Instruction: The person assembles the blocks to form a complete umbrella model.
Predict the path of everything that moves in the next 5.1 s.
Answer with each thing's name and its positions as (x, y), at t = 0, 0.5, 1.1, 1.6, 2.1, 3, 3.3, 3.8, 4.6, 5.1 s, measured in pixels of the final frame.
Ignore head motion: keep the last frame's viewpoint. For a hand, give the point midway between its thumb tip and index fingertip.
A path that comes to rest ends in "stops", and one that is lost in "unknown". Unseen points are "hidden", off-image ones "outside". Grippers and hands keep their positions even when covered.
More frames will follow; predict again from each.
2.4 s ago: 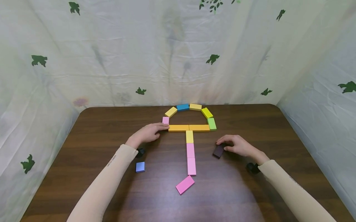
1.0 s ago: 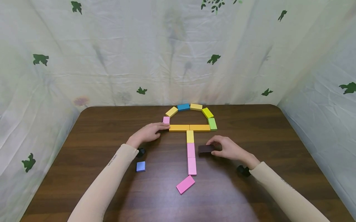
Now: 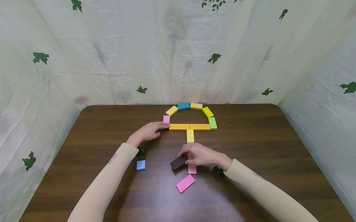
dark brown rectangular block: (179, 162) (175, 167) (174, 167) (170, 169) (168, 172) (167, 172) (167, 172) (166, 172) (167, 172) (170, 174)
right hand: (177, 160) (172, 163) (172, 162) (169, 164) (167, 166) (168, 167) (167, 170) (168, 168) (164, 166) (163, 167)

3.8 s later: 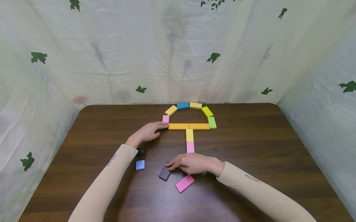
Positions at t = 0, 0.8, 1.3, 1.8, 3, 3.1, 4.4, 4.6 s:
dark brown rectangular block: (166, 172) (166, 172) (169, 173) (169, 177) stops
right hand: (168, 168) (163, 166) (162, 167) (160, 171) (160, 168) (163, 161) (186, 135) (186, 134)

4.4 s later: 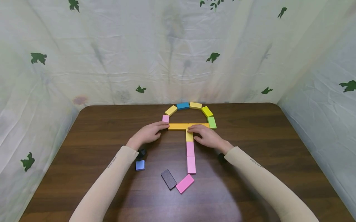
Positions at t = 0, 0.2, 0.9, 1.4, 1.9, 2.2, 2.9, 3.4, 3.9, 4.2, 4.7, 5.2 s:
dark brown rectangular block: (169, 179) (169, 179) (169, 179) (169, 179) (169, 179) (170, 181) (168, 188) (168, 186) (168, 185) (170, 189) (170, 189) (169, 186)
left hand: (160, 129) (160, 129) (159, 137) (164, 161) (166, 177) (165, 181) (164, 189) (164, 187) (166, 185) (175, 190) (172, 187) (167, 188)

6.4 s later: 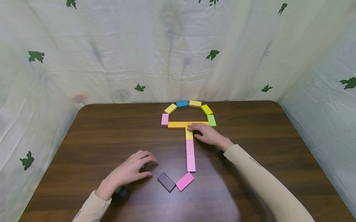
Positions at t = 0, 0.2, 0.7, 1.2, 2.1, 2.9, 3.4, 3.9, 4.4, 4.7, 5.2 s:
small light blue square block: (140, 164) (140, 164) (140, 163) (151, 167) (158, 171) stops
left hand: (150, 168) (145, 165) (140, 164) (151, 168) (156, 173) (158, 177) (157, 177) (156, 174) (158, 177) (168, 185) (171, 187)

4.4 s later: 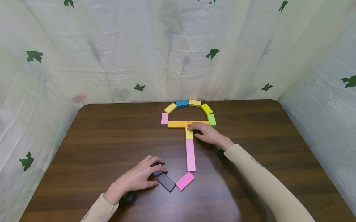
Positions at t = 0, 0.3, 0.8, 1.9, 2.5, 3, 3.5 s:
left hand: (158, 177) (167, 185) (171, 187) (165, 185) (160, 177) (156, 174) unknown

